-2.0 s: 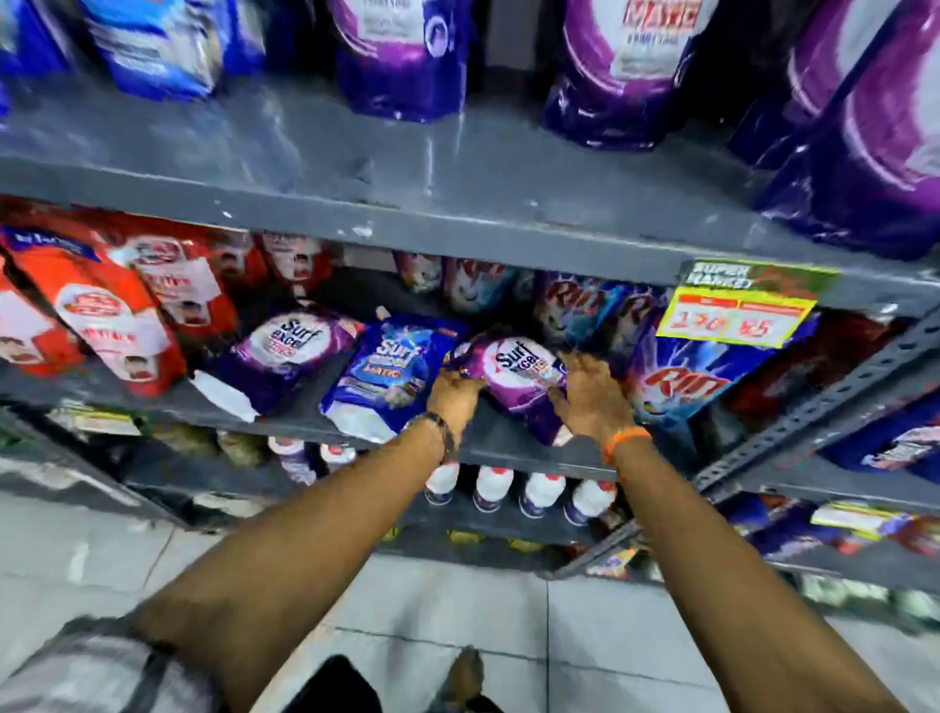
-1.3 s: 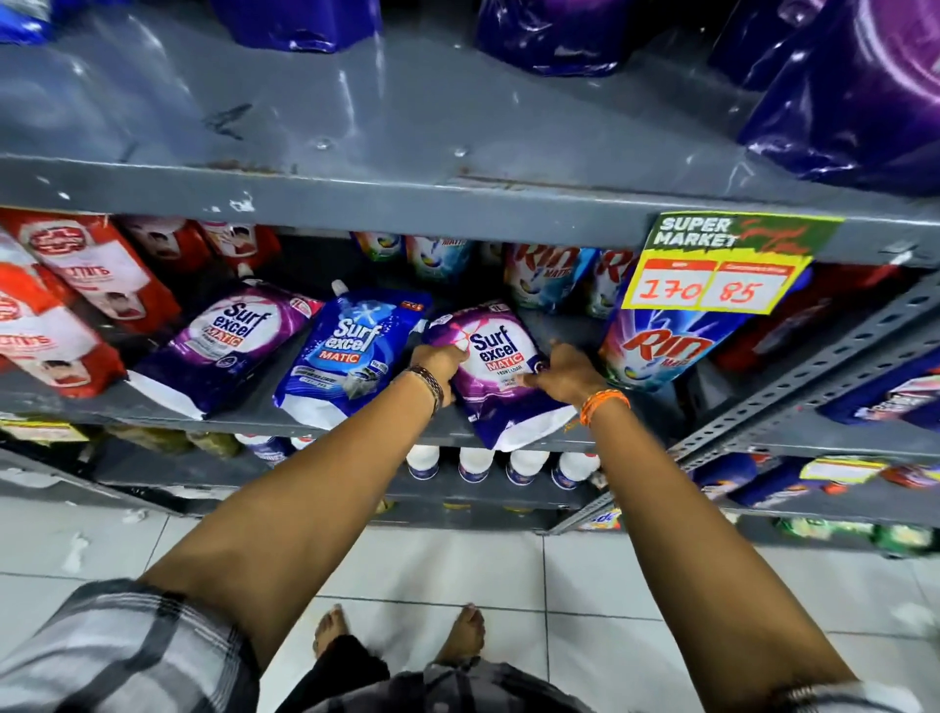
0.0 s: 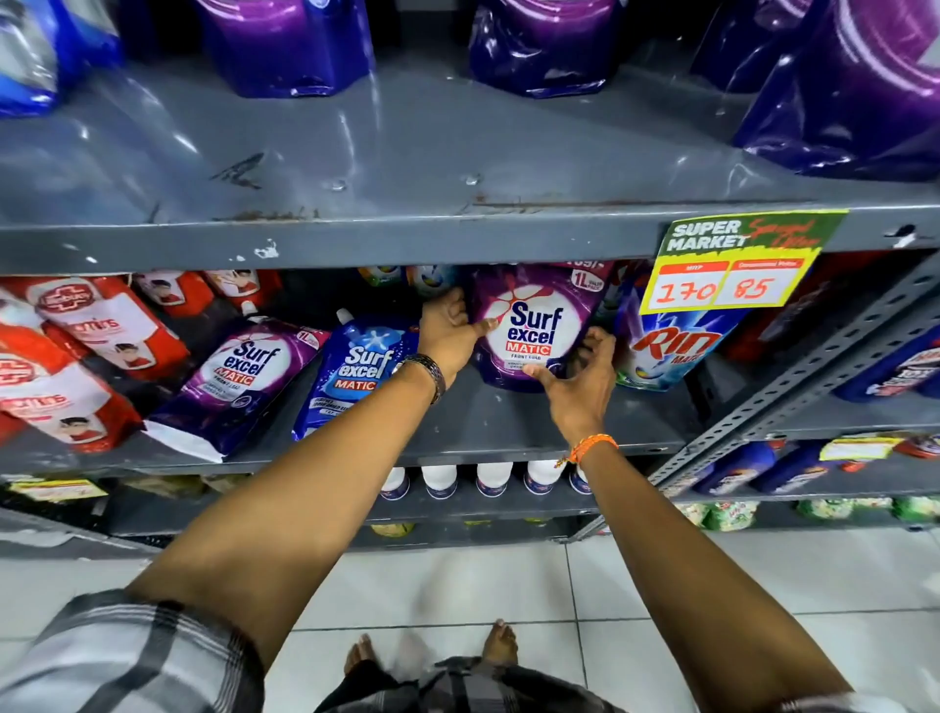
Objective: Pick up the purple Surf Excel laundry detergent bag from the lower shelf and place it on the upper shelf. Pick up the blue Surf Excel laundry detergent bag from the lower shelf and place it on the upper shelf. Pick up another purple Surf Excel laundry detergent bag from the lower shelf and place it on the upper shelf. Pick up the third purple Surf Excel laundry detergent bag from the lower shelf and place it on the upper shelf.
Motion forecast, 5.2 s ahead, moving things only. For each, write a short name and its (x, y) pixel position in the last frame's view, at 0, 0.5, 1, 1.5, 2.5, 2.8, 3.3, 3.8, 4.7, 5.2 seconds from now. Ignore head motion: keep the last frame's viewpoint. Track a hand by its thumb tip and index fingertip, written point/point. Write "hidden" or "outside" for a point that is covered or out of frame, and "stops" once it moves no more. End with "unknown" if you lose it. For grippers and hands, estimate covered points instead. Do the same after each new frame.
purple Surf Excel detergent pouch: (532, 325) (504, 323) stops
blue Surf Excel detergent pouch: (357, 373) (380, 369) (366, 391) (362, 349) (359, 321) stops
purple Surf Excel detergent pouch: (235, 382) (235, 382) (235, 382) (235, 382) (255, 373) (241, 375) (220, 386) (188, 326) stops
left hand: (495, 327)/(476, 302) (332, 379)/(324, 375) (336, 429)/(347, 401) (336, 396)/(320, 330) (230, 374)/(210, 359) (221, 383)/(203, 363) (203, 434)/(196, 396) (194, 384)/(151, 331) (189, 432)/(149, 390) (404, 423)/(391, 364)
right hand: (525, 367)/(581, 334) (440, 381)/(458, 369) (389, 389)/(396, 379) (392, 352)/(424, 316) (355, 387)/(359, 376) (257, 381)/(268, 377) (251, 410)/(270, 368) (230, 356)/(253, 297) (278, 408)/(276, 367) (495, 396)/(526, 355)

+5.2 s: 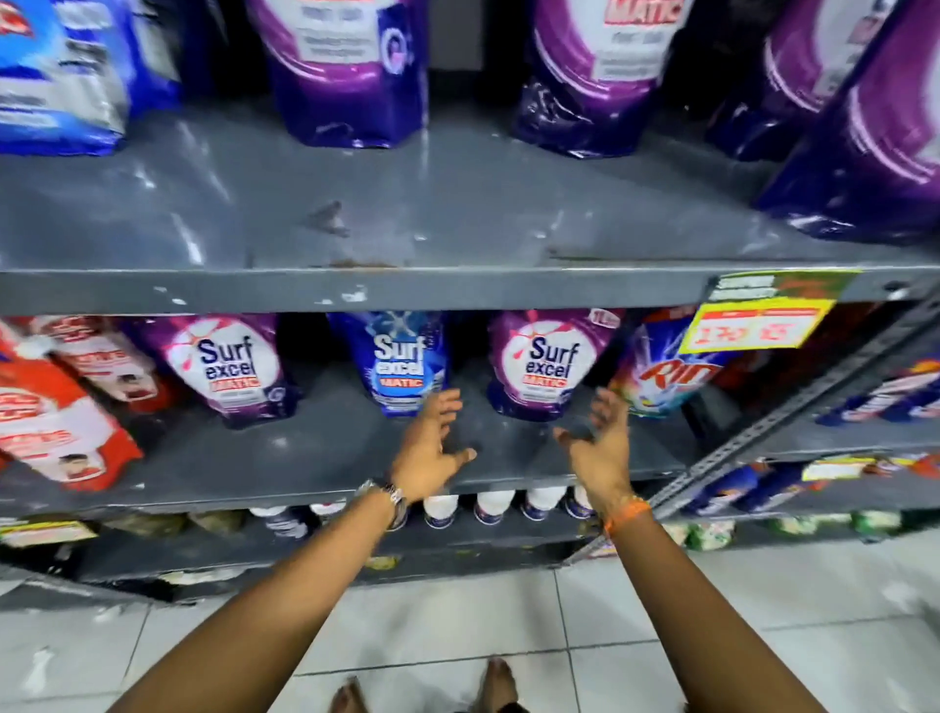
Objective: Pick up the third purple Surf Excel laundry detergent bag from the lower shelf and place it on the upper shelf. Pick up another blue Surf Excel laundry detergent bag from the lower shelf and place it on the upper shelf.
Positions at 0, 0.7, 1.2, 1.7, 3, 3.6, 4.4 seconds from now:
purple Surf Excel detergent pouch: (546, 360) (607, 387) (381, 420) (242, 410) (261, 437) stops
blue Surf Excel detergent pouch: (398, 359) (398, 359) (398, 359) (398, 359) (436, 358) (426, 537) outside
left hand: (474, 460)/(459, 402) (560, 450)/(531, 398) (377, 485)/(335, 443) (257, 480)/(218, 436) (432, 417)/(397, 364) (418, 609)/(388, 524) (96, 203)/outside
right hand: (559, 435)/(588, 396) (601, 433)/(616, 386) (408, 459)/(423, 411) (285, 444)/(305, 398) (458, 378)/(461, 348) (456, 556)/(463, 519) outside

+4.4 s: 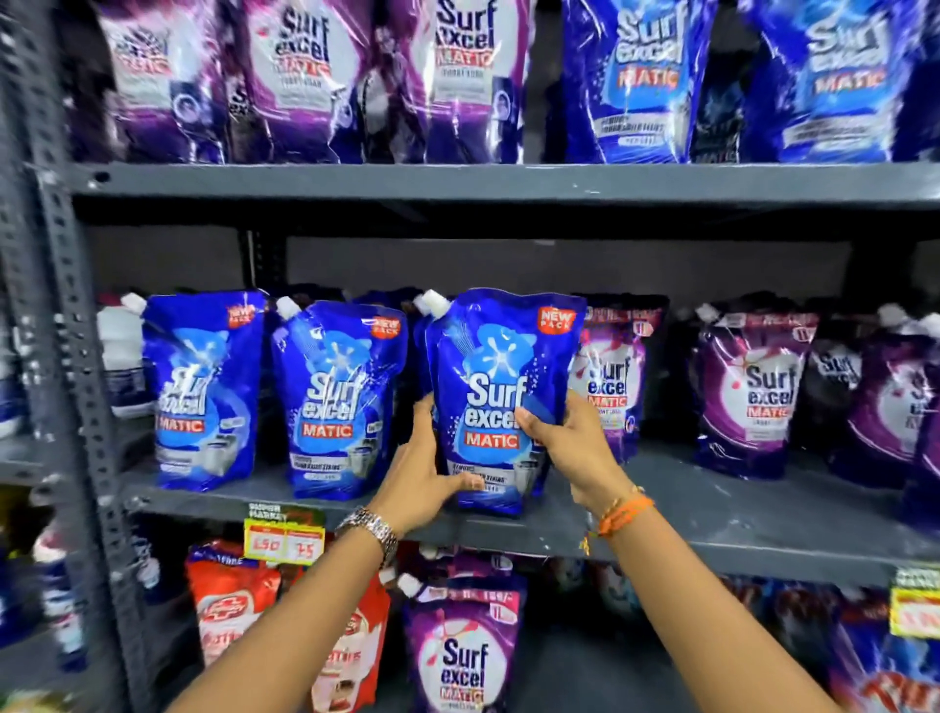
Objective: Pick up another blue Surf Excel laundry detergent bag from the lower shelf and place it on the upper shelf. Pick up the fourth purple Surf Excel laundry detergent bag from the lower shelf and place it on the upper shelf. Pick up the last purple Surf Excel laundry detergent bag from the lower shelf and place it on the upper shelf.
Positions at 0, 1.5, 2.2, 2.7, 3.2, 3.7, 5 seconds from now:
purple Surf Excel detergent pouch: (461, 657) (454, 627) outside (643, 488) (644, 402) (626, 425) (626, 425)
blue Surf Excel detergent pouch: (496, 401) (473, 419) stops
purple Surf Excel detergent pouch: (467, 566) (467, 566) (467, 566) (467, 566) (467, 566) (467, 566) (472, 610)
left hand: (484, 484)/(446, 390) (449, 704)/(408, 637) outside (630, 596)/(581, 511) (635, 479)/(587, 424) (623, 504)/(565, 433) (481, 679)/(433, 615)
right hand: (515, 413)/(521, 392) (479, 646)/(492, 617) outside (683, 487)/(699, 463) (681, 399)/(690, 382) (706, 407)/(739, 384) (505, 614)/(504, 607)

